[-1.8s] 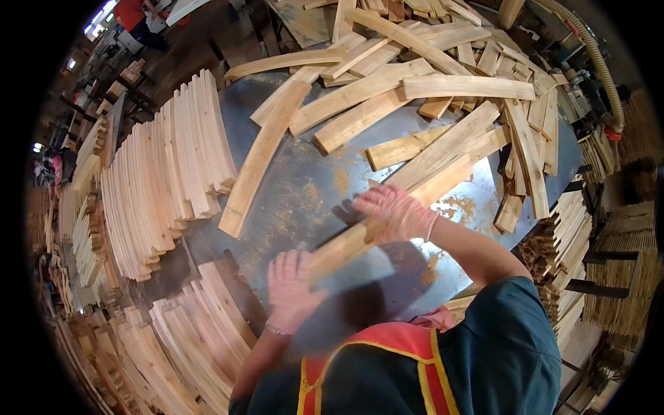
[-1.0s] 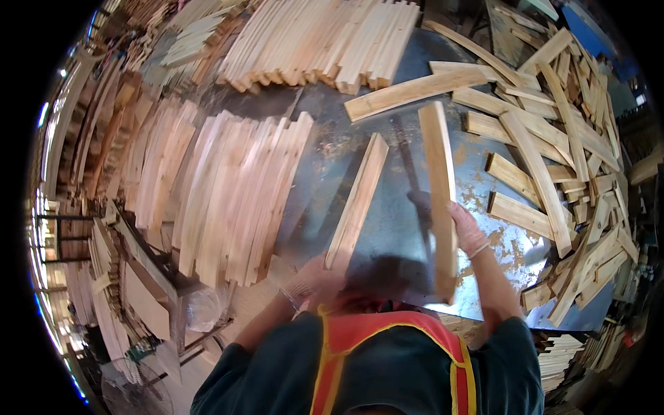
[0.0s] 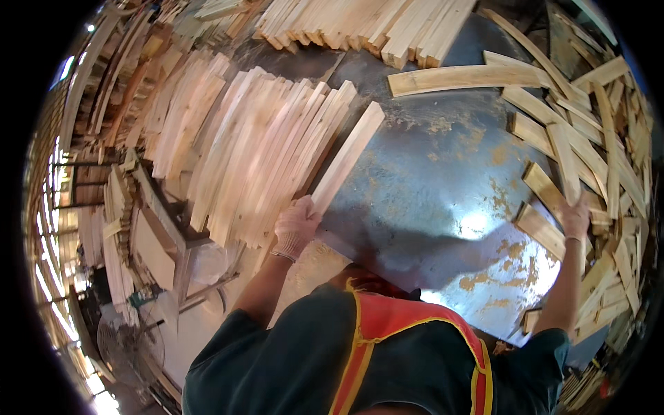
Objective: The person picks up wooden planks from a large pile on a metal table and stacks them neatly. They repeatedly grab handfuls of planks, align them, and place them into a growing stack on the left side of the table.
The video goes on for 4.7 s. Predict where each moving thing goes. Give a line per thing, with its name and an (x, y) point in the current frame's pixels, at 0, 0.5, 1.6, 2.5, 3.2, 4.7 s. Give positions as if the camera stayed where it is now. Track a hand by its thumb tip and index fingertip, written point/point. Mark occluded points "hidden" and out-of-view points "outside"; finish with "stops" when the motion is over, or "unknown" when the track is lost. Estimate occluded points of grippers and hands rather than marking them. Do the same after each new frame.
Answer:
pale curved wooden plank: (571, 189) (564, 209) hidden hidden hidden hidden
long curved wooden plank: (469, 78) (469, 78) (469, 78) (498, 119) (349, 171) (378, 207)
left hand: (316, 214)/(309, 205) (384, 232)/(383, 190) (390, 220)/(403, 184) (463, 166)/(451, 146) (317, 238)/(311, 216) (473, 246)/(476, 236)
right hand: (561, 197)/(582, 187) (499, 205)/(497, 196) unknown

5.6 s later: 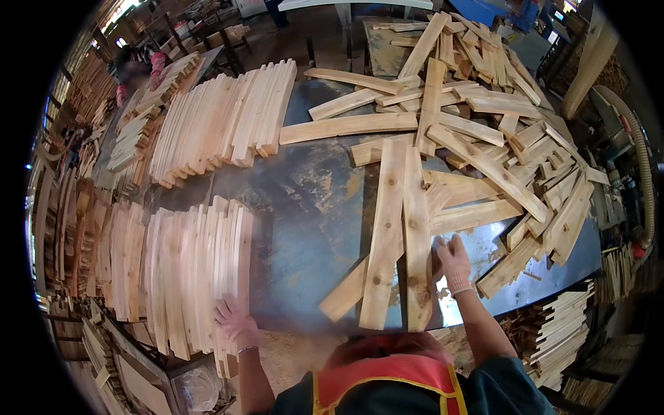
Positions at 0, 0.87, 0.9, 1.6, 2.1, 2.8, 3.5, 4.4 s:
pair of knotty wooden planks: (400, 232) (324, 241) (313, 241) (250, 283) (228, 284) hidden hidden hidden
wide wooden plank: (386, 254) (386, 254) (379, 251) (354, 262) (208, 273) hidden hidden hidden
curved wooden plank: hidden hidden hidden hidden (281, 267) (443, 293) (558, 298) hidden
reddish curved wooden plank: hidden hidden hidden hidden hidden (542, 278) (542, 278) (509, 253)
left hand: (247, 314)/(224, 293) (326, 311)/(313, 295) (317, 316)/(303, 302) (259, 338)/(252, 325) (251, 330)/(236, 307) (377, 256)/(400, 227) (402, 211)/(406, 181) (282, 289)/(263, 269)
right hand: (435, 247)/(446, 236) (335, 300)/(332, 275) (342, 294)/(341, 268) (360, 249)/(362, 240) (280, 282)/(281, 271) (461, 335)/(464, 314) (566, 292)/(561, 299) (481, 312)/(495, 290)

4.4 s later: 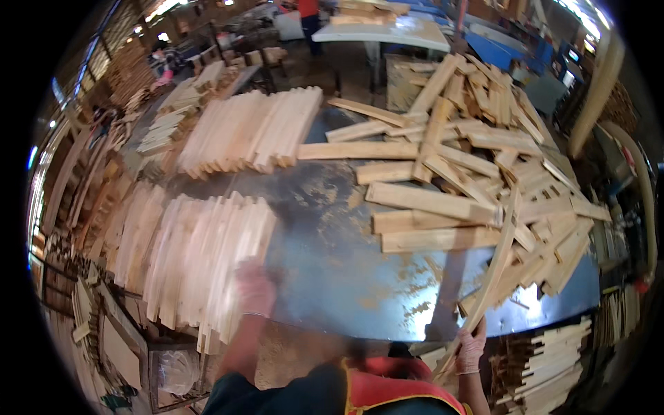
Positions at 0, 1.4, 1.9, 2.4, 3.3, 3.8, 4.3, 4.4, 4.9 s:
reddish curved wooden plank: (494, 275) (315, 275) (261, 277) (261, 277) hidden hidden hidden hidden hidden
tan wooden plank: (436, 202) (437, 278) (365, 288) (338, 283) (278, 277) (278, 277) hidden hidden hidden
light wooden plank: hidden (527, 205) (527, 205) (391, 225) (439, 258) (391, 291) (289, 275) (290, 271) hidden
wide knotty wooden plank: (477, 197) (477, 197) (477, 197) (477, 197) (477, 197) (454, 177) (499, 248) (515, 262) (545, 361)
pair of wooden planks: hidden hidden hidden hidden hidden hidden (455, 250) (455, 250) (468, 253)
left hand: (277, 281)/(264, 259) (311, 305)/(299, 301) (335, 320)/(317, 285) (328, 315)/(328, 295) (332, 298)/(318, 267) (353, 340)/(351, 311) (278, 312)/(269, 288) (274, 307)/(264, 280) (393, 257)/(392, 218)
right hand: (461, 330)/(479, 312) (440, 261)/(457, 246) (382, 295)/(382, 287) (397, 246)/(406, 229) (423, 266)/(416, 250) (466, 199)/(474, 171) (519, 240)/(511, 216) (528, 257)/(521, 238) (545, 356)/(547, 357)

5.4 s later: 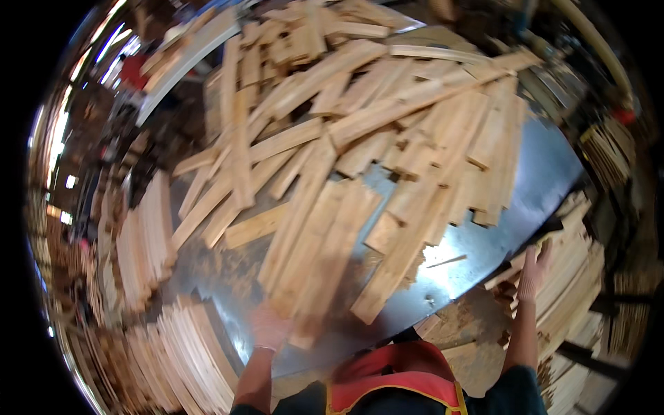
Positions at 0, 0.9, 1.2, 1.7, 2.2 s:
pair of wooden planks: (327, 257) (225, 343) (231, 351) (246, 323) (239, 329)
bundle of aligned wooden planks: (197, 358) (197, 358) (211, 368) (220, 351) (216, 348)
left hand: (297, 318)/(274, 300) (265, 391)/(259, 385) outside (236, 384)/(242, 383) (222, 363)/(223, 362)
right hand: (525, 250)/(543, 241) (239, 376)/(247, 353) (248, 361)/(249, 342) (238, 338)/(246, 312) (232, 335)/(245, 319)

